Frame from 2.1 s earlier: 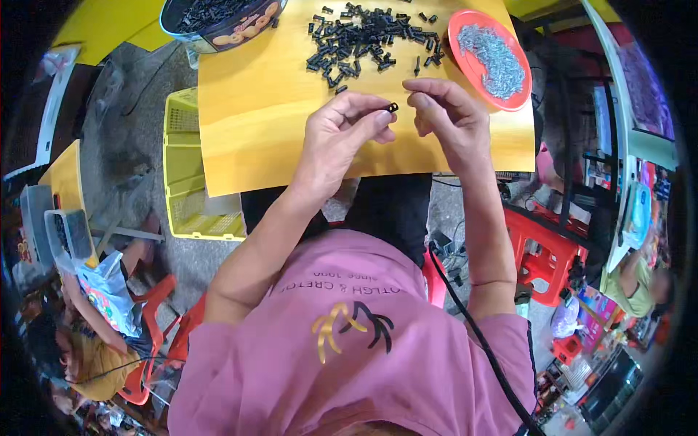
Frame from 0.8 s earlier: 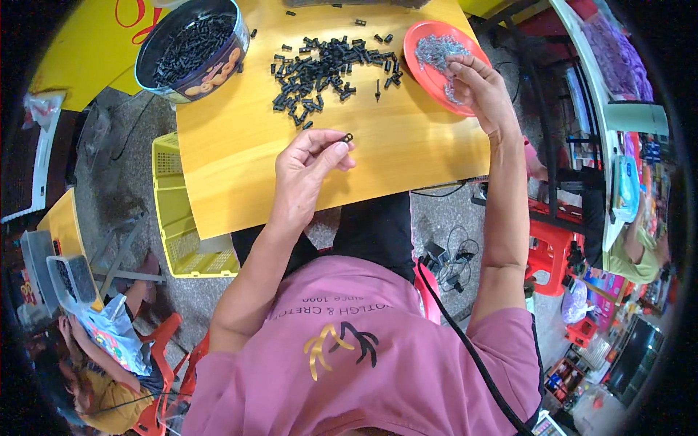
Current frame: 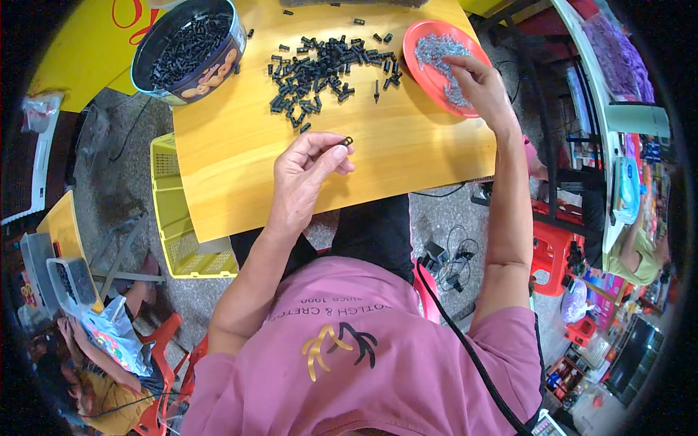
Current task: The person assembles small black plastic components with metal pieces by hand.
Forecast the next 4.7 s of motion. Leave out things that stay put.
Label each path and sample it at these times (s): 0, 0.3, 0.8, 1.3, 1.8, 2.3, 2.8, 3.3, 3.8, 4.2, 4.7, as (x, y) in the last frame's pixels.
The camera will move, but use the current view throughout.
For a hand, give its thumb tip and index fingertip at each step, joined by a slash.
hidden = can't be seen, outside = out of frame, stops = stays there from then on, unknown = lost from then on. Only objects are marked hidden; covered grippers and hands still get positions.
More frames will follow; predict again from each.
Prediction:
small black plastic sleeve: hidden (348, 143) (347, 143) (348, 140) (349, 137) (466, 61) (470, 50) (459, 52) (459, 48) (455, 46) (454, 44)
right hand: (453, 69)/(447, 61) (459, 70)/(456, 61) (454, 70)/(441, 62) (450, 63)/(444, 64) (450, 64)/(440, 68) (464, 70)/(451, 75) (477, 59)/(459, 67) (461, 54)/(440, 62) (465, 58)/(449, 68) (466, 60)/(457, 59) (470, 55)/(455, 52)

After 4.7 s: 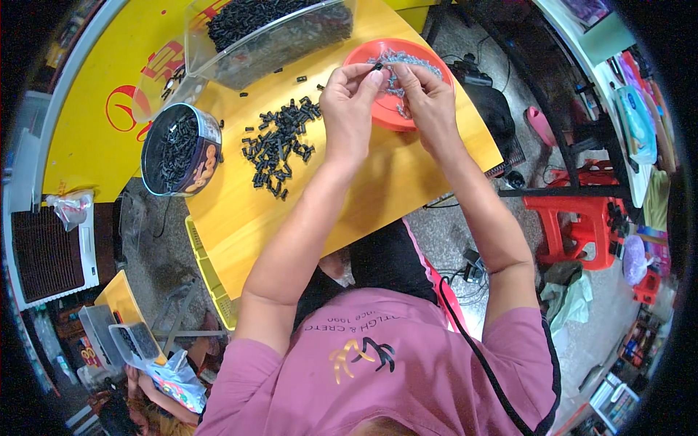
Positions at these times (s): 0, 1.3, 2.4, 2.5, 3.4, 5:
right hand: (399, 68)/(388, 71) (395, 79)/(395, 79) (389, 78)/(392, 81) (389, 77)/(392, 82) (392, 82)/(397, 78) (391, 76)/(387, 89)

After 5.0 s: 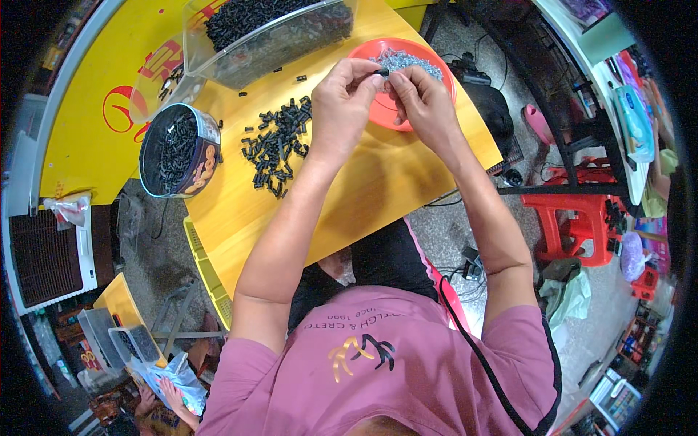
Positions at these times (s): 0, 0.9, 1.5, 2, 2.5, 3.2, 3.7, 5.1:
small black plastic sleeve: (382, 72) (382, 75) (383, 72) (387, 69) (355, 140) (337, 148) stops
small tangled metal springs: hidden hidden hidden (393, 75) (411, 83) hidden hidden (373, 120)
left hand: (379, 80)/(377, 70) (379, 82)/(378, 72) (383, 79)/(380, 68) (384, 76)/(382, 67) (353, 146)/(349, 137) (353, 140)/(346, 120) (365, 123)/(362, 114) (357, 129)/(362, 128)
right hand: (393, 75)/(389, 88) (390, 87)/(393, 86) (404, 76)/(392, 81) (400, 81)/(393, 79) (422, 79)/(406, 82) (394, 101)/(382, 106) (386, 111)/(376, 118) (382, 127)/(372, 117)

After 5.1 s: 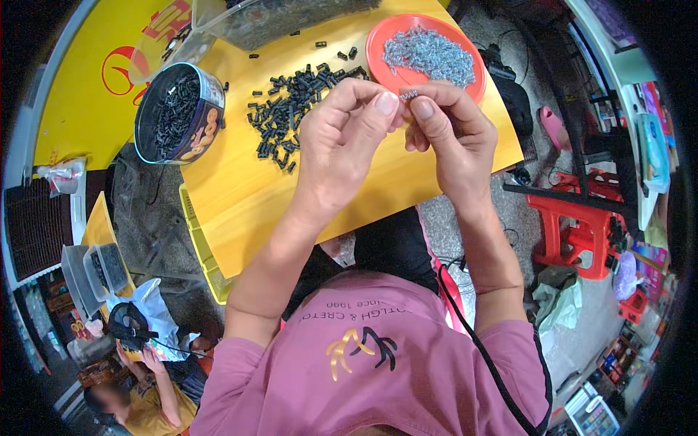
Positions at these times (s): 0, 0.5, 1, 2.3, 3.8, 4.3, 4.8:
small tangled metal springs: (408, 96) (404, 102) (398, 116) (290, 196) (325, 264) (328, 262) (328, 250)
left hand: (390, 103)/(394, 104) (387, 109)/(383, 106) (376, 131)/(376, 120) (278, 203)/(268, 196) (309, 265)/(301, 278) (316, 271)/(306, 268) (316, 263)/(313, 251)
right hand: (417, 105)/(405, 93) (417, 109)/(405, 93) (413, 120)/(401, 105) (305, 214)/(296, 194) (334, 271)/(334, 248) (341, 266)/(338, 252) (344, 257)/(337, 237)

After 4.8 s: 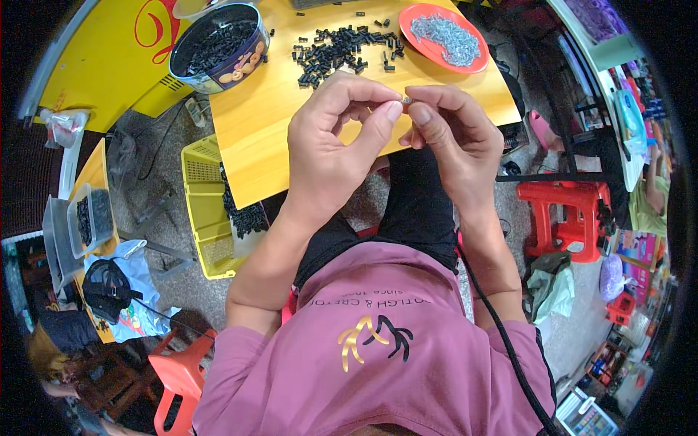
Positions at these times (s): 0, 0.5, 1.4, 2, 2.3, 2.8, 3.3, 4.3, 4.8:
small tangled metal springs: (405, 101) (403, 112) (416, 118) (425, 119) (410, 108) stops
left hand: (394, 111)/(391, 101) (394, 121)/(391, 107) (405, 124)/(401, 113) (411, 127)/(409, 115) (399, 117)/(396, 106) (402, 123)/(399, 108) (402, 122)/(398, 110) (405, 105)/(402, 96) (401, 111)/(406, 95)
right hand: (416, 112)/(410, 95) (413, 120)/(409, 108) (428, 104)/(410, 125) (437, 103)/(423, 138) (437, 104)/(414, 110) (420, 118)/(413, 107) (414, 121)/(421, 112) (417, 112)/(422, 103) (421, 114)/(422, 104)

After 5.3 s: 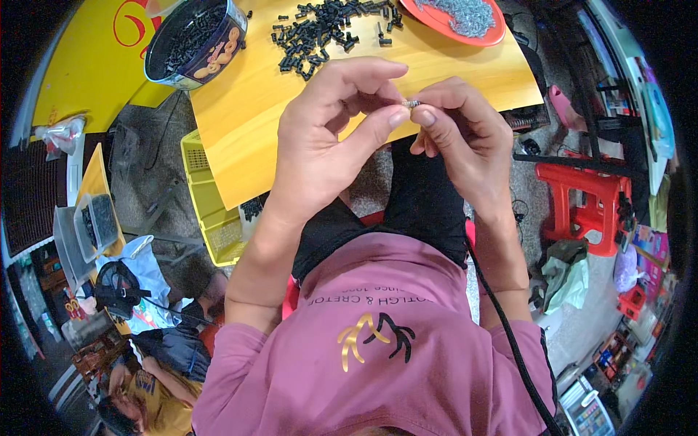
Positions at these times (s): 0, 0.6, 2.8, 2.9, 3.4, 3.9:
small tangled metal springs: (412, 104) (406, 103) (380, 81) stops
left hand: (397, 111)/(399, 73) (387, 109)/(389, 95) (363, 86)/(355, 74) (356, 83)/(351, 70) (356, 87)/(351, 73) (363, 87)/(356, 75)
right hand: (416, 113)/(413, 108) (418, 111)/(420, 100) (394, 92)/(388, 78) (395, 78)/(383, 68) (379, 91)/(379, 81) (386, 80)/(385, 72)

